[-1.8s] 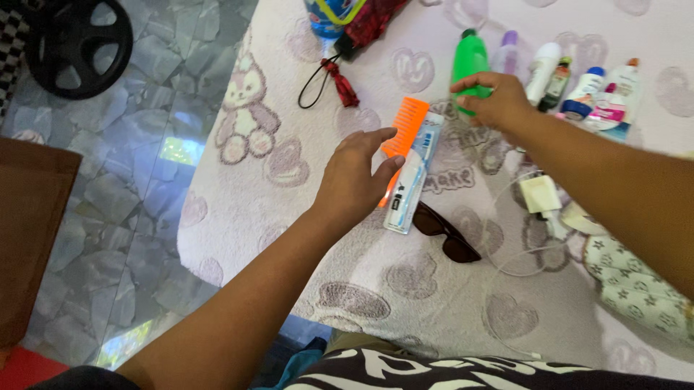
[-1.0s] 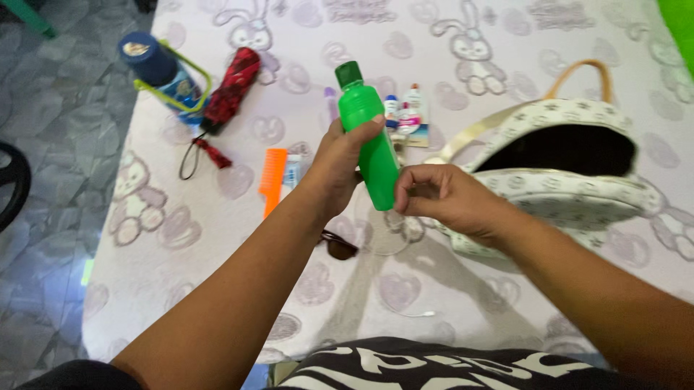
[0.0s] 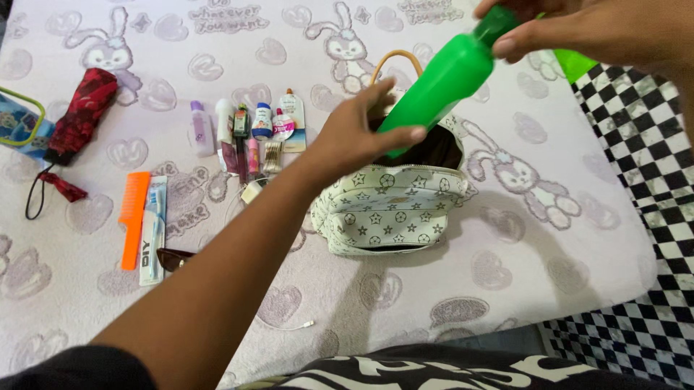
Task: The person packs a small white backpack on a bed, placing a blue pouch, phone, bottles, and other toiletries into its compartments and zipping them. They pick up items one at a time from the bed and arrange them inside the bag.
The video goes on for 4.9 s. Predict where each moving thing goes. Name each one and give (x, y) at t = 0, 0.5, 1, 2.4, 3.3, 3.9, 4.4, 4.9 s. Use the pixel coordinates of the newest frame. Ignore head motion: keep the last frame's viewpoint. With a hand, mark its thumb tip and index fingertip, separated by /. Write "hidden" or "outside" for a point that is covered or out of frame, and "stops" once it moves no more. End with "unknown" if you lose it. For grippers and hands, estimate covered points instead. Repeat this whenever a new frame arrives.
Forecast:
green plastic bottle: (445, 82) (405, 142) (382, 164) hidden hidden hidden hidden hidden
lilac bottle with purple cap: (201, 128) (201, 128) (201, 128) (201, 128) (201, 128) (201, 128) (201, 128) (183, 113)
white patterned backpack: (393, 184) (395, 164) (394, 168) (398, 178) stops
left hand: (422, 134)/(392, 76) (398, 213)/(397, 189) (392, 218)/(388, 199) (370, 197)/(364, 155) (186, 199)/(159, 157) (84, 191)/(61, 158) (61, 171)/outside (66, 173)/(19, 134)
right hand: (495, 50)/(480, 20) (419, 129)/(423, 101) (388, 172)/(387, 152) (399, 141)/(394, 147) (211, 159)/(214, 152) (176, 158)/(189, 160) (196, 155)/(185, 131) (203, 159)/(205, 139)

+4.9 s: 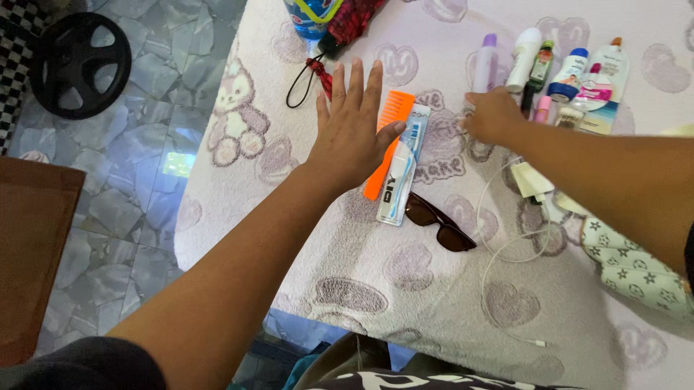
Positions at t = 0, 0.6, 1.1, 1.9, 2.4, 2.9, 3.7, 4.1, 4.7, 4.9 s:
lilac bottle with purple cap: (485, 67) (482, 103) (622, 148) outside outside outside outside outside outside outside
white patterned backpack: (642, 265) (642, 265) (642, 265) (642, 265) outside outside outside outside stops
left hand: (402, 126)/(376, 63) (472, 130)/(433, 103) (641, 173)/(621, 136) outside outside outside outside outside outside outside
right hand: (461, 124)/(468, 100) (500, 135)/(519, 125) (654, 222)/(670, 205) outside outside outside outside outside outside outside

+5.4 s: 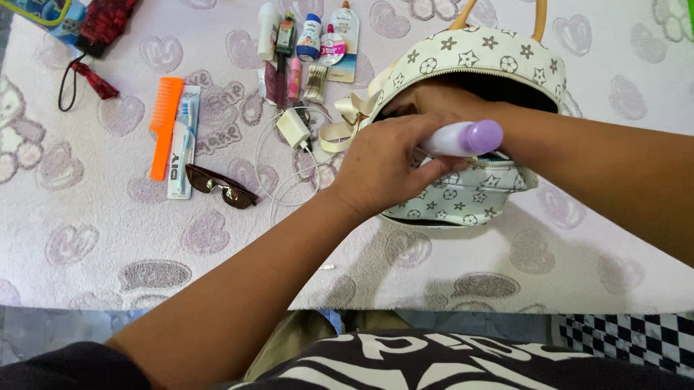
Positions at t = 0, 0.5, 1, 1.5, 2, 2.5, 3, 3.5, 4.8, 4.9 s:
green plastic bottle: hidden hidden hidden (379, 133) hidden hidden hidden hidden (461, 166) (460, 168)
lilac bottle with purple cap: (458, 140) (457, 132) (538, 93) (502, 129) (469, 114) (414, 86) (402, 98) (404, 86) (437, 126) (437, 125)
white patterned backpack: (464, 132) (464, 132) (470, 138) (462, 140) (468, 153) stops
left hand: (462, 169)/(455, 123) (463, 167)/(454, 122) (478, 193)/(449, 115) (447, 222)/(445, 178) (464, 147)/(449, 89) (424, 112)/(415, 63) (410, 135)/(404, 100) (410, 109)/(412, 86) (438, 163)/(439, 101) (435, 164)/(432, 106)
right hand: (404, 135)/(382, 123) (510, 132)/(479, 100) (577, 91)/(578, 57) (533, 127)/(541, 98) (492, 118)/(501, 86) (460, 90)/(447, 92) (415, 139)/(400, 127) (432, 138)/(417, 114) (493, 171)/(474, 156) (491, 176)/(471, 165)

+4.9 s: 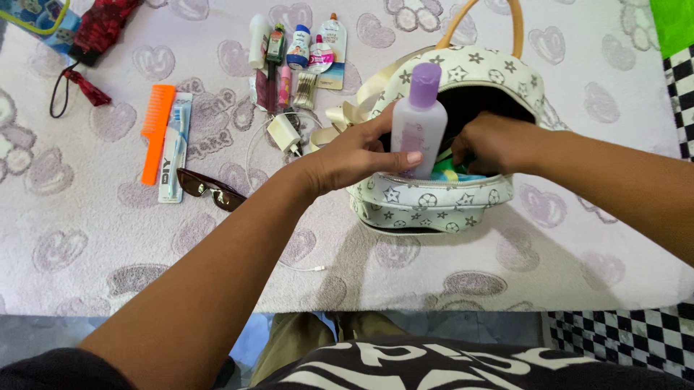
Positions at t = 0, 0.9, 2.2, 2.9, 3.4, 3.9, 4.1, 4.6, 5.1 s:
lilac bottle with purple cap: (419, 124) (429, 124) (502, 145) hidden hidden hidden hidden hidden hidden
white patterned backpack: (447, 143) (447, 143) (448, 140) (440, 133) (439, 129) (430, 125) (426, 126) (427, 124) (423, 127)
left hand: (417, 161)/(415, 106) (426, 164)/(427, 113) (430, 202)/(423, 89) (436, 200)/(424, 83) (445, 195)/(418, 79) (440, 189)/(409, 69) (428, 184)/(404, 78) (421, 184)/(408, 82) (427, 187)/(412, 76)
right hand: (474, 175)/(455, 165) (498, 86)/(488, 53) (526, 132)/(539, 117) (477, 175)/(481, 161) (472, 161)/(470, 151) (385, 156)/(371, 142) (373, 154)/(361, 136) (370, 157)/(359, 126) (367, 172)/(355, 129)

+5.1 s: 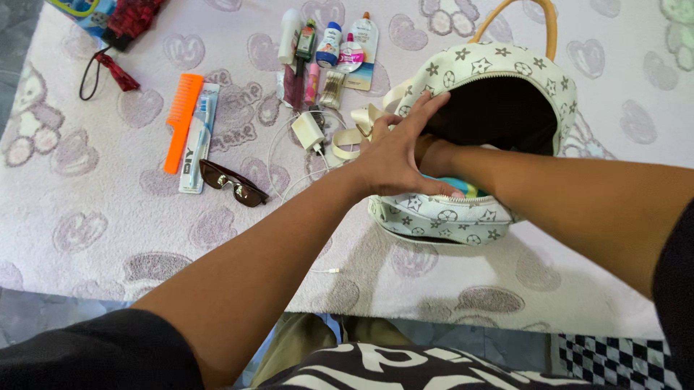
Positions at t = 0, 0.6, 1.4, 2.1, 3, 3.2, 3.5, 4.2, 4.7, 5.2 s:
green plastic bottle: hidden (508, 141) (467, 166) (462, 166) (472, 174) (472, 174) (472, 174) (472, 174) (468, 167) (473, 164)
white patterned backpack: (473, 146) (468, 145) (476, 149) (473, 147) (476, 148) (471, 152) (477, 162) (464, 149) stops
left hand: (456, 202)/(448, 88) (450, 215)/(448, 150) (451, 223)/(446, 191) (457, 217)/(446, 186) (462, 205)/(446, 167) (433, 220)/(426, 120) (421, 229)/(421, 137) (433, 207)/(442, 161) (431, 215)/(443, 169) (432, 214)/(447, 169)
right hand: (389, 180)/(380, 135) (550, 139)/(535, 104) (495, 175)/(471, 158) (500, 176)/(472, 151) (524, 121)/(551, 42) (552, 116)/(544, 70) (559, 125)/(546, 82) (514, 104)/(509, 83) (474, 176)/(458, 160) (483, 175)/(461, 160)

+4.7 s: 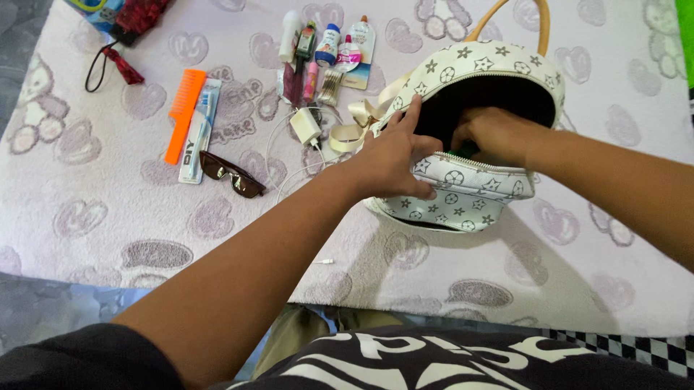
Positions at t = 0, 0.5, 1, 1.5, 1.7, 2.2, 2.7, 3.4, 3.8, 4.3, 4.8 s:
left hand: (428, 201)/(440, 157) (429, 200)/(445, 157) (427, 206)/(439, 169) (428, 206)/(445, 169) (429, 200)/(444, 163) (437, 193)/(453, 149) (438, 198)/(456, 155) (436, 197)/(453, 155) (437, 195)/(456, 149) (451, 193)/(472, 135) (427, 187)/(435, 130)
right hand: (471, 167)/(455, 151) (480, 166)/(459, 152) (558, 123)/(536, 107) (571, 100)/(553, 75) (519, 151)/(500, 131) (501, 147)/(498, 150) (496, 153)/(485, 142) (471, 156)/(457, 145) (502, 134)/(480, 123) (562, 132)/(537, 119) (552, 72)/(533, 56)

